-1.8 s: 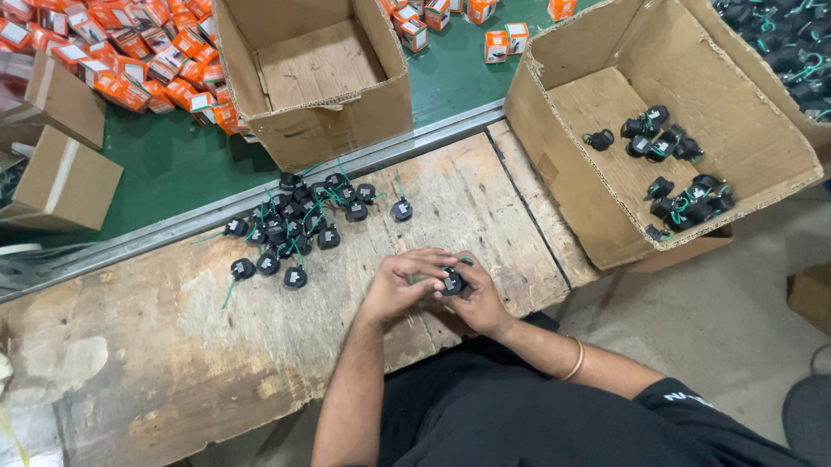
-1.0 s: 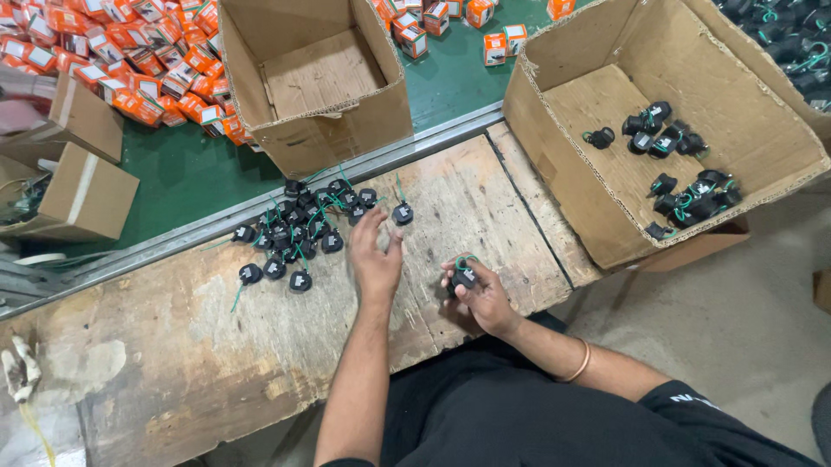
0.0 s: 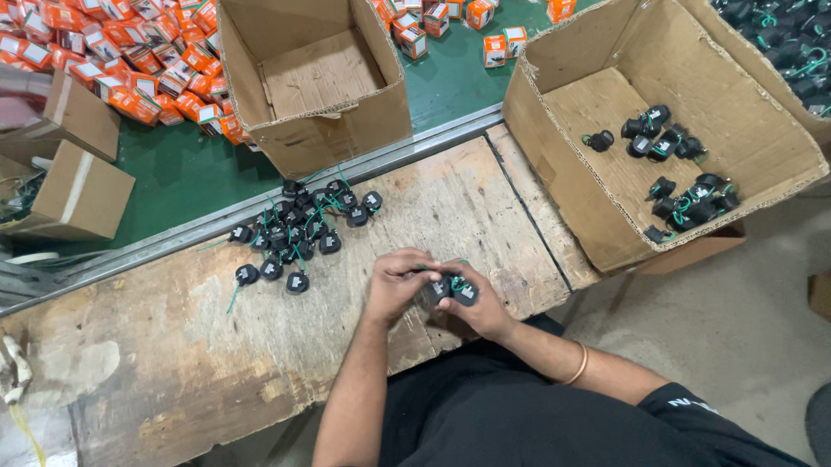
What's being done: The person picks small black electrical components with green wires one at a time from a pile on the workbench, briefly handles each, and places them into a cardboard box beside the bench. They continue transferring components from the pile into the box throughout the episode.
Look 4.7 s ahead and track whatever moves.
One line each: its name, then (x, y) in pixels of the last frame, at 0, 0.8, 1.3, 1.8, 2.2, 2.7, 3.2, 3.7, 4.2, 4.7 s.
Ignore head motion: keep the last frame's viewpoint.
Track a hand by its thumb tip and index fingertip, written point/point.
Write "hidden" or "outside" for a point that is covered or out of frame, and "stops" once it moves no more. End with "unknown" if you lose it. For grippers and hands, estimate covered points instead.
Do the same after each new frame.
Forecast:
black component with green wire: (465, 292) (466, 295) (477, 287) (474, 280) (474, 278) (476, 277) (473, 283) (482, 283) stops
black component with green wire: (439, 287) (446, 284) (456, 281) (455, 284) (455, 284) (457, 283) (457, 278) (466, 276) stops
black component with green wire: (357, 215) (357, 215) (357, 215) (357, 215) (360, 220) (377, 250) (439, 284) (448, 284) stops
black component with green wire: (330, 243) (330, 243) (330, 243) (330, 243) (330, 243) (330, 243) (330, 243) (330, 243) (330, 243) (347, 246)
left hand: (444, 270)/(441, 257) (449, 270)/(436, 265) (394, 235)/(383, 222) (377, 226)/(355, 200) (390, 230)/(365, 205) (392, 237)/(384, 233) (440, 267)/(437, 259) (445, 273)/(438, 268) (386, 243)/(382, 245) (372, 248)/(331, 217)
right hand: (434, 301)/(435, 270) (437, 296)/(440, 268) (445, 297)/(447, 267) (468, 283)/(447, 266) (467, 281)/(448, 264) (470, 278)/(451, 263) (452, 288)/(444, 259) (456, 286)/(456, 259) (453, 298)/(454, 267) (457, 299)/(454, 265)

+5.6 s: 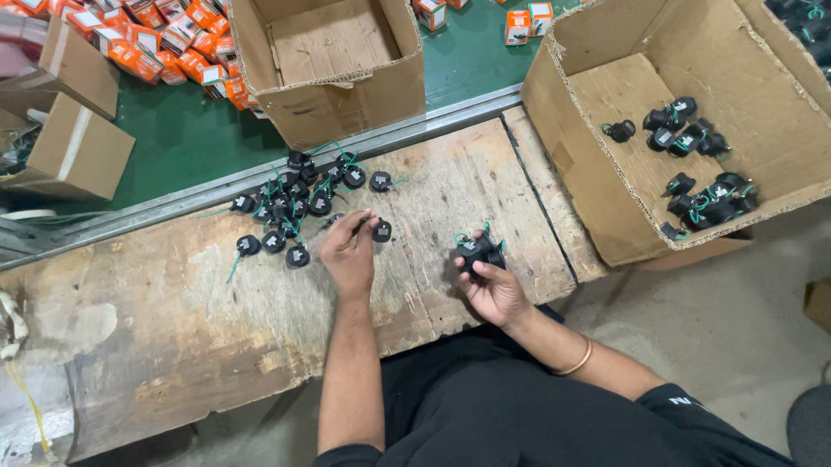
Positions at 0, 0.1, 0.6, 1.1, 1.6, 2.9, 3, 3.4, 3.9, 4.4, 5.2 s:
black component with green wire: (492, 257) (493, 261) (493, 261) (513, 247) (572, 246) hidden hidden hidden hidden hidden hidden
black component with green wire: (480, 245) (482, 249) (482, 265) (500, 262) (550, 250) hidden hidden hidden hidden hidden hidden
black component with green wire: (469, 249) (471, 254) (476, 257) (498, 243) (540, 239) hidden hidden hidden hidden hidden hidden
black component with green wire: (382, 231) (389, 233) (392, 235) (395, 235) (395, 235) (450, 272) (455, 275) (456, 265) (454, 270) (449, 272) (457, 270)
bunch of black components with green wires: (328, 171) (328, 171) (328, 171) (328, 171) (328, 171) (328, 171) (328, 171) (328, 171) (322, 168) (368, 192) (403, 201)
left hand: (373, 217)/(367, 209) (383, 218)/(378, 210) (387, 216)/(380, 207) (388, 222)/(382, 213) (388, 223)/(383, 215) (448, 253)/(452, 245) (454, 259)/(457, 249) (464, 257)/(449, 250) (338, 143)/(302, 129) (392, 209)/(372, 185) (406, 228)/(403, 183)
right hand: (474, 264)/(474, 231) (475, 265)/(474, 232) (491, 252)/(474, 238) (524, 238)/(496, 231) (566, 248)/(552, 223) (443, 290)/(435, 268) (447, 290)/(439, 269) (451, 280)/(449, 258) (440, 283)/(440, 267) (440, 285)/(438, 269) (448, 282)/(443, 264)

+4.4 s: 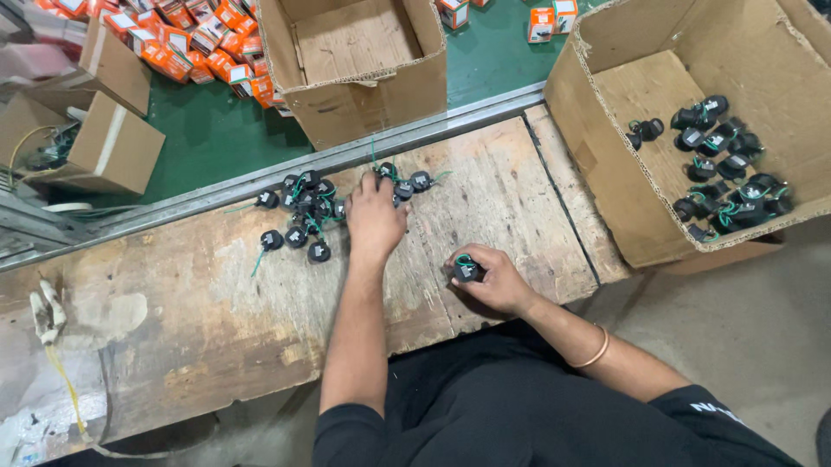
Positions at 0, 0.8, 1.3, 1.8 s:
black component with green wire: (466, 270) (474, 269) (479, 264) (482, 264)
bunch of black components with green wires: (387, 189) (422, 199) stops
left hand: (410, 207)/(391, 182) (423, 226)/(422, 181) (438, 224)/(435, 203) (481, 254)/(483, 231)
right hand: (456, 283)/(454, 267) (465, 280)/(460, 263) (467, 276)/(469, 245) (464, 281)/(474, 235)

